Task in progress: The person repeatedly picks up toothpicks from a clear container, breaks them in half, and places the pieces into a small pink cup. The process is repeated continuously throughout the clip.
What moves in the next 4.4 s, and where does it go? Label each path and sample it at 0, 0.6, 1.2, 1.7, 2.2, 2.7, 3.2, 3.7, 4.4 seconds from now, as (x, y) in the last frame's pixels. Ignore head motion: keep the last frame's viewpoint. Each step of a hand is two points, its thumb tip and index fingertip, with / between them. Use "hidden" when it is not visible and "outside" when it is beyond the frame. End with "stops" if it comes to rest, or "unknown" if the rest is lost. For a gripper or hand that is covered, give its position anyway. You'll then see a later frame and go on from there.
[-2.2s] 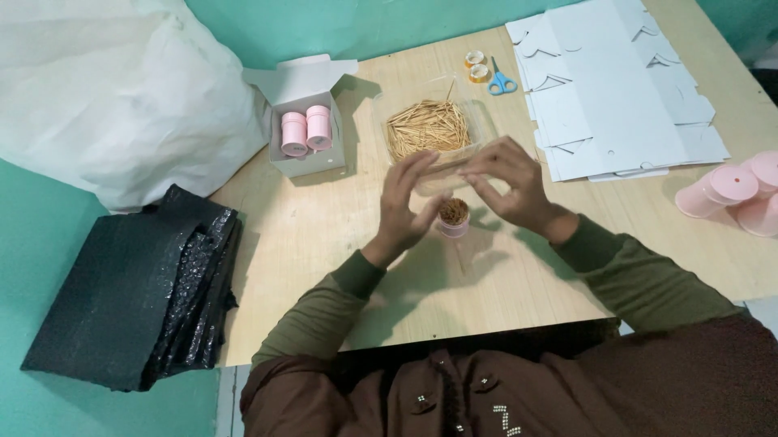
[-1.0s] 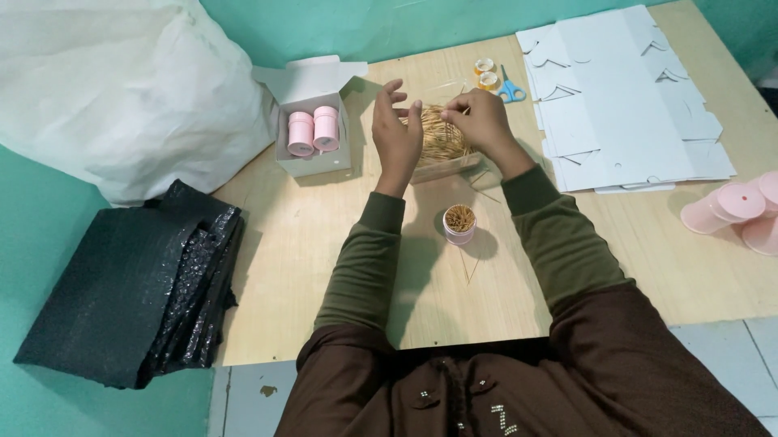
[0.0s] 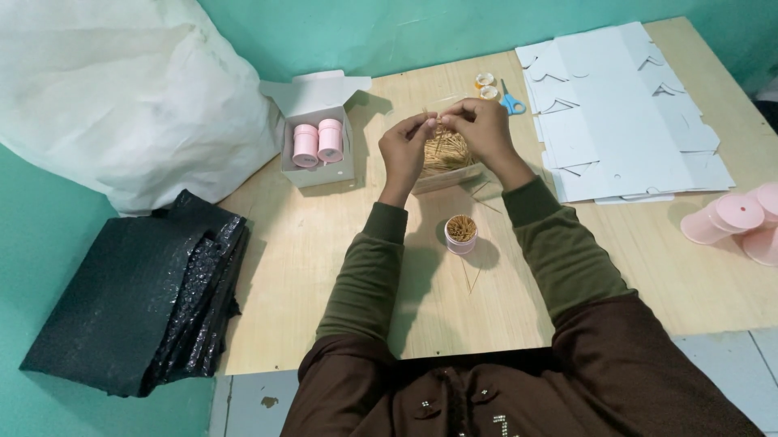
small bunch of wooden toothpicks: (438, 123) (446, 124) (462, 215) (461, 233) hidden hidden hidden hidden hidden
left hand: (434, 120)/(432, 113) (455, 130)/(450, 124) (471, 220)/(469, 214) (453, 227)/(456, 208) (444, 177)/(446, 168) (432, 155)/(434, 142) (434, 127)/(422, 118) (424, 125)/(427, 124) (439, 139)/(426, 110)
right hand: (442, 120)/(440, 113) (444, 112)/(443, 104) (461, 208)/(460, 200) (462, 231)/(465, 231) (467, 173)/(469, 166) (450, 151)/(455, 141) (440, 130)/(440, 126) (436, 136)/(436, 129) (436, 130)/(441, 117)

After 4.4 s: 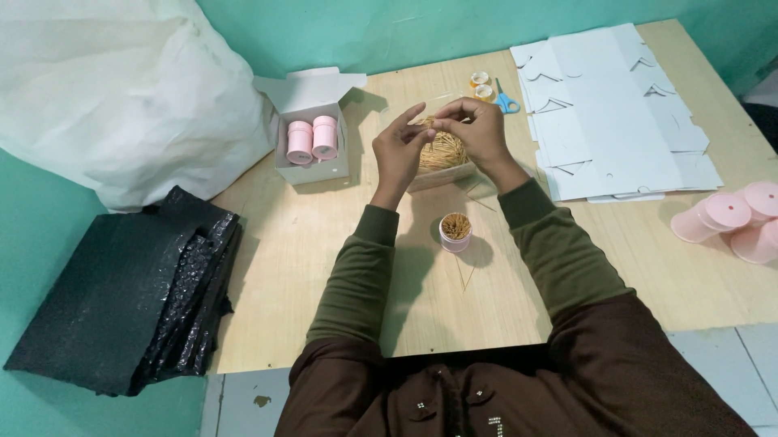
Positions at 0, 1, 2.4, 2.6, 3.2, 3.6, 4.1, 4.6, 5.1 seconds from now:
small bunch of wooden toothpicks: (430, 129) (453, 218) hidden hidden hidden hidden hidden hidden hidden
small bunch of wooden toothpicks: hidden hidden hidden hidden hidden (427, 124) (426, 112) (423, 111) (417, 108)
left hand: (433, 133)/(421, 104) (453, 219)/(438, 172) (426, 155)/(428, 144) (411, 148)/(413, 139) (416, 135)/(413, 111) (408, 126)/(392, 87) (432, 118)/(427, 107) (430, 121)/(424, 111) (426, 116)/(420, 109)
right hand: (430, 124)/(435, 111) (454, 215)/(454, 206) (454, 147)/(454, 137) (441, 143)/(439, 143) (432, 137)/(435, 139) (430, 125)/(432, 123) (423, 104)/(424, 101) (429, 112)/(427, 94) (424, 100)/(427, 90)

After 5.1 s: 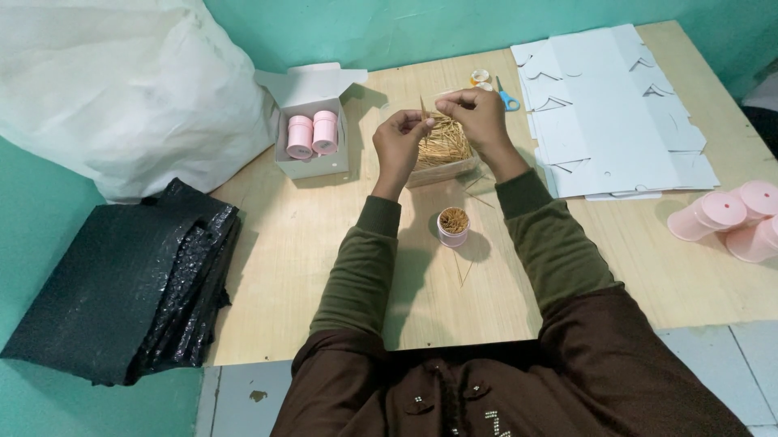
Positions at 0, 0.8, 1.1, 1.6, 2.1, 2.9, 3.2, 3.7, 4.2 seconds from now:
small bunch of wooden toothpicks: (425, 114) (434, 119) (446, 160) (458, 217) (454, 223) hidden hidden hidden hidden
small bunch of wooden toothpicks: hidden hidden hidden hidden hidden hidden hidden (431, 142) (447, 113)
left hand: (435, 122)/(429, 116) (439, 130)/(419, 96) (453, 166)/(425, 112) (460, 220)/(441, 173) (444, 220)/(442, 187) (422, 156)/(423, 157) (422, 155)/(420, 159) (428, 154)/(421, 126) (430, 113)/(408, 82)
right hand: (433, 106)/(436, 96) (430, 112)/(430, 101) (443, 158)/(441, 141) (459, 214)/(456, 206) (461, 224)/(456, 216) (446, 148)/(440, 145) (440, 161)/(438, 159) (436, 143)/(440, 141) (444, 102)/(447, 104)

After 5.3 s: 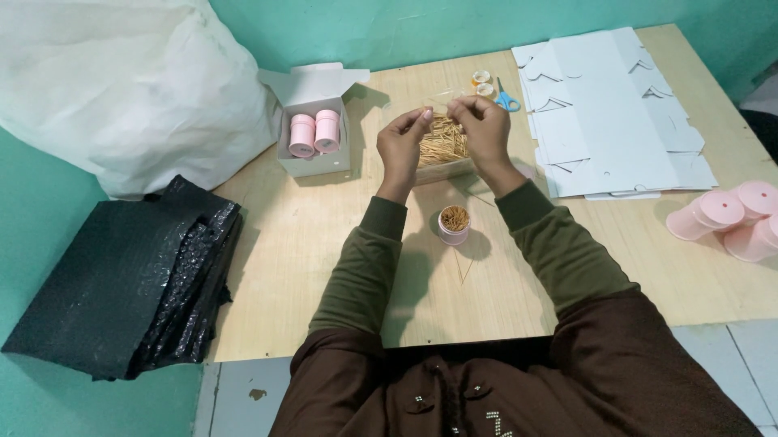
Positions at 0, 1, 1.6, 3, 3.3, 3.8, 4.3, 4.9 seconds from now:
small bunch of wooden toothpicks: (439, 115) (447, 142) (460, 222) hidden hidden hidden hidden hidden
left hand: (433, 111)/(429, 108) (451, 143)/(448, 138) (464, 226)/(463, 218) (431, 158)/(434, 147) (431, 155)/(422, 114) (447, 138)/(445, 132) stops
right hand: (448, 101)/(450, 104) (441, 133)/(448, 122) (463, 221)/(459, 216) (446, 159)/(449, 155) (436, 133)/(438, 127) (436, 117)/(436, 101) (442, 112)/(436, 94) (439, 119)/(439, 98)

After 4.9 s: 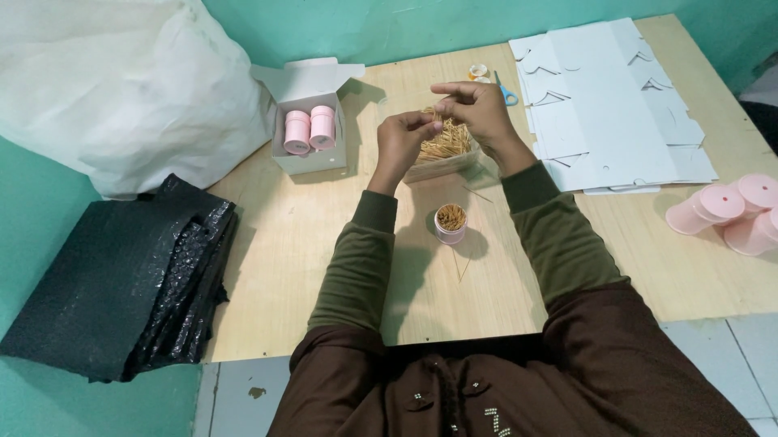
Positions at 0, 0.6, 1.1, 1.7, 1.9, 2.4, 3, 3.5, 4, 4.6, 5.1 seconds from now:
small bunch of wooden toothpicks: (438, 114) (442, 109) (454, 196) (449, 219) (449, 218) hidden hidden hidden hidden hidden hidden
left hand: (443, 125)/(439, 118) (444, 119)/(436, 100) (457, 204)/(447, 163) (435, 213)/(432, 177) (437, 214)/(438, 182) (421, 159)/(431, 147) (425, 150)/(432, 148) (412, 138)/(415, 111) (439, 127)/(436, 116) (440, 119)/(434, 114) (438, 115)/(437, 118)
right hand: (434, 107)/(434, 85) (442, 95)/(442, 81) (451, 187)/(454, 176) (454, 217)/(453, 214) (453, 222)/(454, 220) (461, 180)/(459, 180) (440, 148)/(443, 140) (438, 138)/(438, 137) (427, 109)/(428, 103) (430, 102)/(431, 86) (431, 95)/(427, 84)

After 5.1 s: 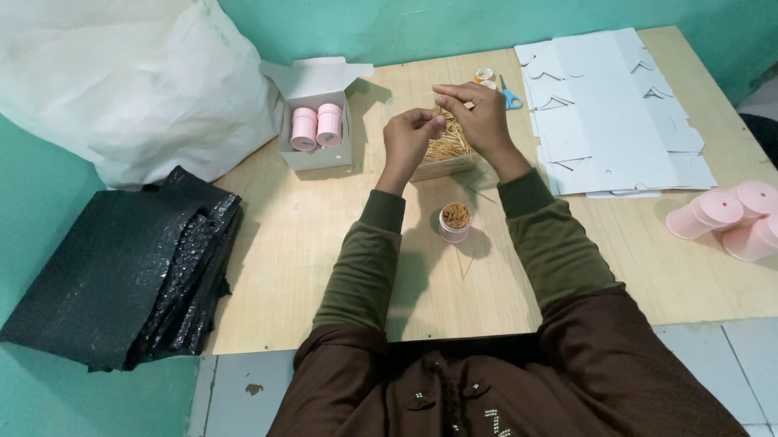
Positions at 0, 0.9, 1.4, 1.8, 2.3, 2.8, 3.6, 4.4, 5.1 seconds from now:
small bunch of wooden toothpicks: (439, 110) (449, 105) (460, 155) (460, 211) (458, 220) hidden hidden hidden hidden
small bunch of wooden toothpicks: hidden hidden hidden hidden hidden hidden hidden (433, 130) (442, 115)
left hand: (444, 118)/(443, 121) (451, 120)/(437, 84) (461, 165)/(450, 115) (463, 218)/(456, 177) (455, 218)/(449, 183) (442, 208)/(444, 179) (421, 150)/(421, 150) (429, 151)/(431, 135) (444, 118)/(445, 116)
right hand: (438, 98)/(435, 87) (446, 97)/(449, 79) (452, 145)/(455, 131) (458, 206)/(460, 195) (459, 210)/(458, 208) (462, 206)/(462, 206) (451, 146)/(446, 140) (436, 128)/(438, 126) (438, 104)/(437, 100)

